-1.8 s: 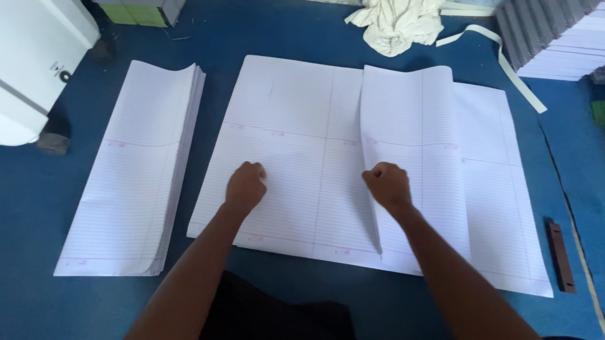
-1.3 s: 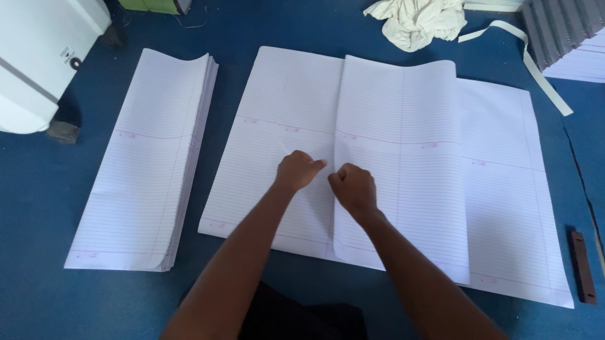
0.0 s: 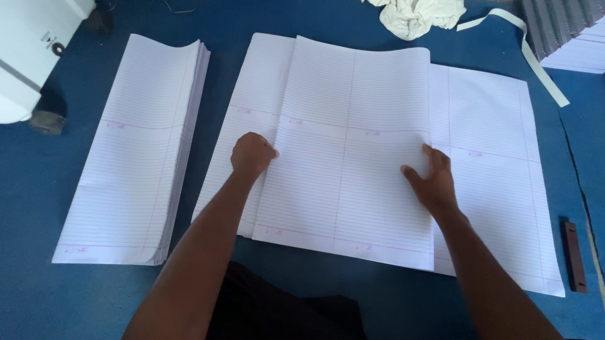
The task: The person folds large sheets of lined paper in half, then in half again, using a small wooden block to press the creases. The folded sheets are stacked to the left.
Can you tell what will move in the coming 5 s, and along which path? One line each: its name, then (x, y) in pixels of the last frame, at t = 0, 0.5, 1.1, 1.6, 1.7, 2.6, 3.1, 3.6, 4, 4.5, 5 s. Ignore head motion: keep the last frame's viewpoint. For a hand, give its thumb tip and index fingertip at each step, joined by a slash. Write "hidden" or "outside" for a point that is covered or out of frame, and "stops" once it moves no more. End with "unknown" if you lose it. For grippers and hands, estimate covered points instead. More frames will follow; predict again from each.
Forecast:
dark brown wooden block: (574, 257) (574, 257) (574, 257) (574, 257) (574, 257) (574, 257) (574, 257) (574, 257) (586, 270) (594, 215) (463, 176)
left hand: (277, 154)/(270, 155) (274, 153)/(259, 143) (270, 154)/(261, 151) (266, 153)/(262, 153) (266, 153)/(262, 154) (304, 164)/(282, 160) (298, 165)/(303, 139) (302, 163)/(318, 140) (304, 170)/(319, 142) (328, 185)/(318, 141) (329, 185)/(320, 141)
right hand: (403, 169)/(427, 147) (426, 155)/(431, 144) (416, 160)/(426, 143) (409, 161)/(422, 143) (407, 163)/(421, 143) (416, 163)/(425, 148) (518, 204)/(523, 197) (562, 248)/(575, 251) (558, 268)/(570, 263) (566, 216)/(583, 207) (447, 180)/(427, 161)

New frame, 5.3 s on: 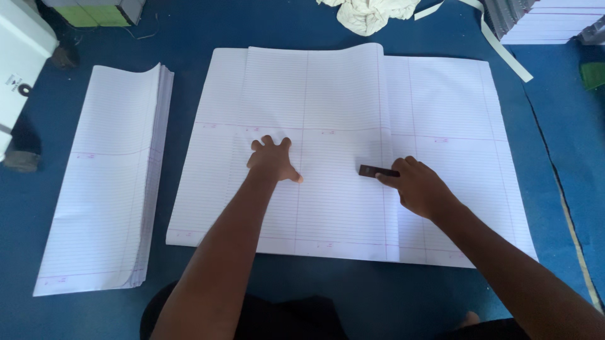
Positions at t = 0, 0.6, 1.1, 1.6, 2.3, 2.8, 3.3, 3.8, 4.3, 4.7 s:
dark brown wooden block: (389, 175) (395, 133) (389, 96) (386, 70) (385, 66) (387, 105) (394, 151) (396, 193) (397, 231) (398, 253)
right hand: (400, 189)/(380, 176) (404, 145)/(389, 137) (399, 114)/(386, 102) (394, 89)/(383, 75) (396, 80)/(386, 67) (401, 114)/(388, 102) (410, 158)/(394, 144) (412, 201)/(394, 183) (413, 239)/(393, 224) (413, 262)/(393, 249)

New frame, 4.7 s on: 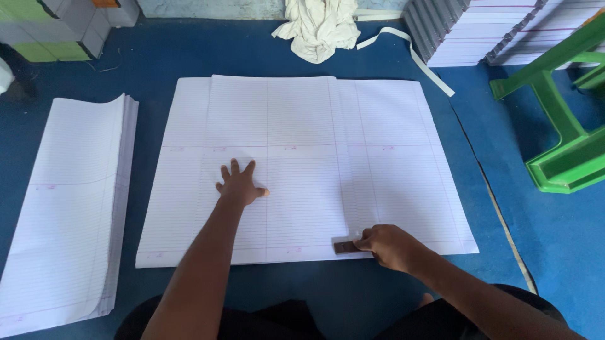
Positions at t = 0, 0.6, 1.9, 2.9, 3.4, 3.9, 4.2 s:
large lined paper sheets: (274, 165) (275, 165) (274, 164) (288, 164) (280, 163) (273, 166) (273, 166)
dark brown wooden block: (358, 246) (364, 214) (412, 191) stops
left hand: (268, 195)/(251, 162) (268, 195)/(251, 163) (199, 186)/(199, 191) (232, 179)/(231, 176) stops
right hand: (373, 253)/(355, 244) (372, 221)/(359, 208) (356, 176)/(366, 168) (327, 152)/(338, 156) (287, 175)/(308, 155) (304, 172)/(299, 153) (302, 175)/(315, 147)

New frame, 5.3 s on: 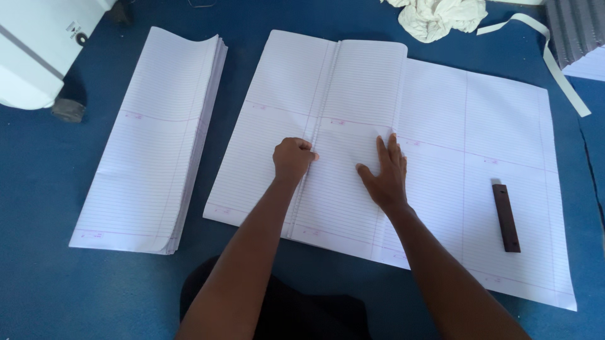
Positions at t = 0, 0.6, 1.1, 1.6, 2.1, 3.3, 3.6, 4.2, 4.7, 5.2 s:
dark brown wooden block: (506, 218) (506, 218) (506, 218) (506, 218) (506, 218) (502, 216) (456, 182) (381, 175) (381, 165) (385, 139)
left hand: (317, 157)/(309, 149) (314, 156)/(310, 150) (311, 157)/(309, 150) (307, 153)/(309, 152) (321, 154)/(322, 155) (326, 170)/(325, 149) (325, 164)/(326, 138) (326, 166)/(336, 134) stops
right hand: (359, 166)/(381, 137) (354, 168)/(378, 139) (349, 172)/(375, 140) (344, 174)/(371, 143) (364, 160)/(379, 139) (490, 220)/(516, 206) (456, 195)/(461, 170) (393, 191)/(374, 176) (393, 179)/(377, 165) (395, 151)/(380, 141)

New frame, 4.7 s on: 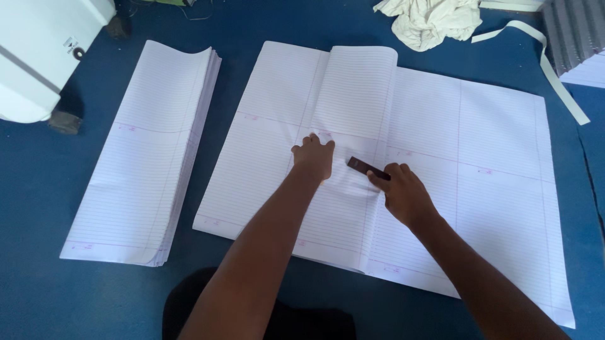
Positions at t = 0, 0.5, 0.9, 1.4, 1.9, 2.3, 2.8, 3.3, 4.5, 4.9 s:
dark brown wooden block: (374, 173) (378, 145) (379, 126) (383, 101) (388, 82) (388, 71) (388, 64) (388, 73) (376, 159) (375, 189)
left hand: (320, 172)/(327, 146) (320, 172)/(328, 144) (323, 162)/(326, 143) (327, 160)/(328, 140) (324, 162)/(328, 138) (325, 162)/(328, 138) (324, 162)/(327, 137) (325, 159)/(327, 138) (317, 165)/(327, 146) (318, 167)/(326, 148)
right hand: (387, 187)/(370, 174) (389, 159)/(374, 149) (391, 141)/(377, 131) (396, 118)/(382, 109) (399, 107)/(386, 92) (397, 97)/(388, 80) (398, 87)/(390, 73) (406, 94)/(390, 80) (388, 168)/(372, 155) (385, 197)/(366, 183)

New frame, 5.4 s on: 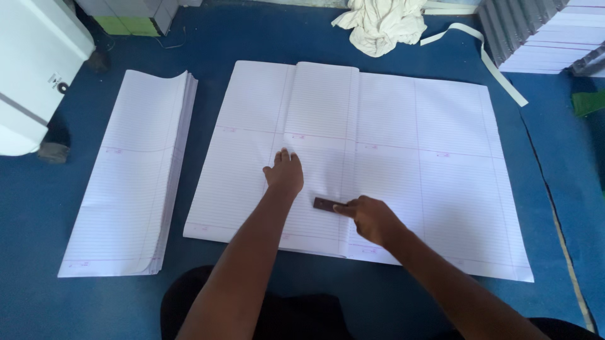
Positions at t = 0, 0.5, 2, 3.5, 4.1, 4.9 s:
dark brown wooden block: (340, 209) (338, 248) (463, 256) (558, 251) stops
left hand: (292, 172)/(291, 154) (294, 173)/(290, 158) (303, 209)/(307, 187) (305, 208)/(306, 187) (305, 208)/(307, 186) (334, 204)/(321, 183)
right hand: (355, 216)/(334, 207) (353, 254)/(333, 243) (469, 256)/(455, 246) (497, 226)/(501, 213) (403, 233)/(420, 199) (401, 233)/(417, 197)

